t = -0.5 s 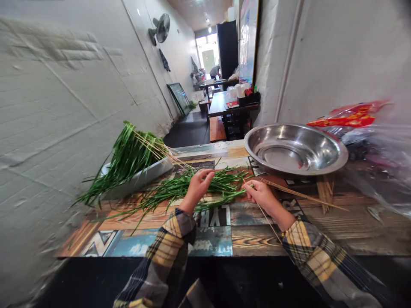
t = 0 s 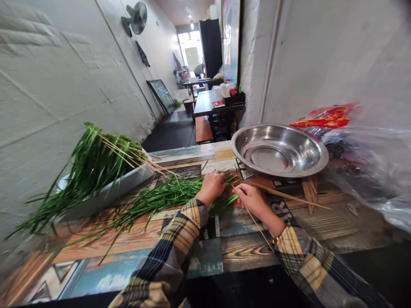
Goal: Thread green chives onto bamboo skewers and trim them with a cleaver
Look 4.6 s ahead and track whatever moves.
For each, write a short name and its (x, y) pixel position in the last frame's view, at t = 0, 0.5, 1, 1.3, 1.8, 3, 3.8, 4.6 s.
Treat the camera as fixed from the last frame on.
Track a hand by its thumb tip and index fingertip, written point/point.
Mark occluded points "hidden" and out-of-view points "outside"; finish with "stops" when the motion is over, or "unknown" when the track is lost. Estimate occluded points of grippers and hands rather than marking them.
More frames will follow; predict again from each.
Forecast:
bamboo skewer: (253, 218) (254, 220) (247, 216) (247, 215) (245, 216) (247, 217) (247, 218) (250, 224)
left hand: (227, 183)/(225, 182) (208, 187)/(209, 189) (214, 189)/(217, 189) (218, 189)/(221, 188) (216, 188)/(219, 189) (218, 188)/(220, 188) (218, 189)/(220, 191) (221, 192)/(225, 193)
right hand: (234, 188)/(233, 194) (234, 188)/(232, 193) (225, 185)/(224, 189) (226, 186)/(224, 189) (225, 191)/(221, 190) (226, 192)/(220, 190) (226, 192)/(223, 182) (225, 191)/(225, 189)

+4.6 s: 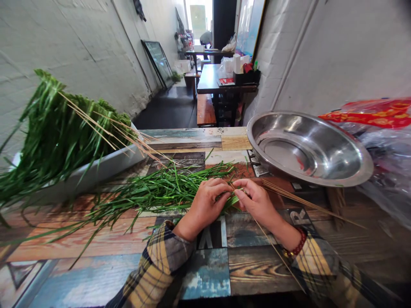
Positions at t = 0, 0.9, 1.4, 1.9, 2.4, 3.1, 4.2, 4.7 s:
small bunch of green chives: (229, 204) (221, 211) (224, 208) (225, 208) (225, 208) (224, 209) (221, 214) (221, 214)
left hand: (231, 193)/(235, 194) (213, 183)/(213, 186) (223, 186)/(226, 189) (225, 186)/(227, 189) (225, 187)/(229, 191) (227, 188)/(230, 193) (213, 191)/(214, 193) (214, 186)/(215, 189)
right hand: (236, 191)/(234, 188) (234, 194)/(231, 193) (236, 193)/(230, 190) (236, 194)/(228, 188) (236, 194)/(230, 189) (236, 195)/(233, 186) (233, 201)/(231, 198) (233, 201)/(230, 197)

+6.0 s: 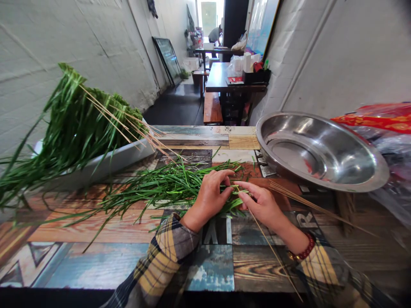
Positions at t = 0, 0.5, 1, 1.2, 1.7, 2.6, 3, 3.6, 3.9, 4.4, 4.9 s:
bamboo skewer: (266, 240) (275, 239) (274, 241) (275, 240) (271, 235) (271, 235) (271, 236) (273, 246) (273, 247) (272, 239) (271, 236)
left hand: (230, 188)/(234, 175) (221, 188)/(227, 187) (226, 183)/(230, 183) (228, 183)/(231, 183) (230, 184)/(235, 184) (231, 186)/(236, 186) (235, 191)/(240, 192) (219, 181)/(219, 184) (219, 180)/(218, 184) (229, 183)/(231, 188) (232, 185)/(235, 188)
right hand: (240, 194)/(234, 186) (244, 191)/(237, 186) (245, 186)/(240, 182) (243, 191)/(238, 189) (243, 192)/(235, 186) (243, 191)/(240, 177) (242, 190)/(243, 186) (242, 199)/(237, 191) (241, 198)/(236, 191) (241, 194)/(237, 190) (243, 193)/(235, 188)

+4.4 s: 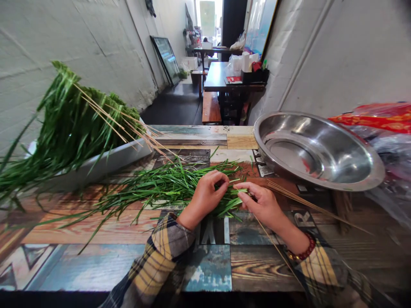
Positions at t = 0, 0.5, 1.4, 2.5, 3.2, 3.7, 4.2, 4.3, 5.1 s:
small bunch of green chives: (227, 206) (228, 204) (228, 204) (228, 204) (225, 205) (223, 215) stops
left hand: (227, 183)/(229, 188) (230, 185)/(233, 188) (230, 185)/(234, 188) (230, 186)/(235, 188) (222, 180)/(227, 180) (218, 188)/(217, 189) (216, 178)/(217, 180) (217, 177)/(220, 176) (222, 185)/(220, 187)
right hand: (239, 194)/(234, 190) (240, 193)/(233, 188) (240, 193)/(234, 189) (240, 192)/(236, 185) (239, 196)/(235, 188) (237, 209)/(231, 205) stops

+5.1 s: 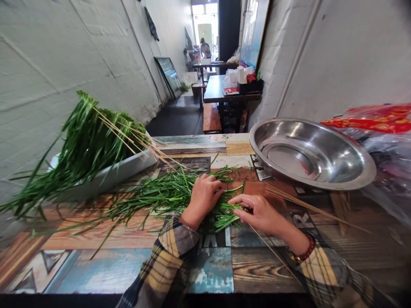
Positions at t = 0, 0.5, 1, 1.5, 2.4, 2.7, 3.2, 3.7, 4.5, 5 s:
bamboo skewer: (265, 242) (268, 238) (266, 231) stops
small bunch of green chives: (222, 216) (225, 205) (230, 203) stops
left hand: (223, 190)/(221, 192) (216, 185)/(223, 180) (228, 188)/(232, 186) stops
right hand: (235, 211)/(229, 207) (238, 197)/(234, 193) (241, 193)/(235, 188) (240, 195)/(234, 189) (241, 195)/(233, 189) (242, 195)/(235, 188) (241, 194)/(236, 187) (240, 193)/(238, 181) (240, 194)/(233, 190) (240, 195)/(234, 189)

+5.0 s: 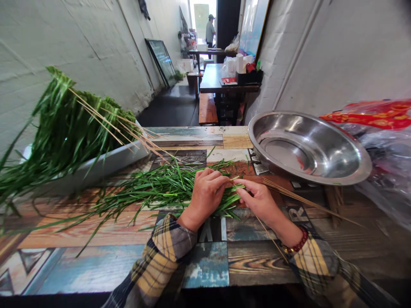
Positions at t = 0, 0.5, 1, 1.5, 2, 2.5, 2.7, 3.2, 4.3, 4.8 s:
left hand: (227, 183)/(230, 184) (227, 182)/(230, 183) (228, 183)/(230, 185) (229, 184)/(231, 189) (230, 182)/(231, 187) (228, 180)/(228, 185) (227, 180)/(228, 185) (228, 181)/(229, 188) (230, 184)/(233, 187) (232, 190)/(232, 186)
right hand: (237, 190)/(231, 183) (237, 190)/(231, 183) (236, 189)/(230, 185) (237, 189)/(234, 180) (235, 189)/(233, 183) (235, 190)/(229, 184) (235, 191)/(229, 184) (235, 190)/(229, 185) (235, 189)/(233, 182) (241, 183)/(240, 185)

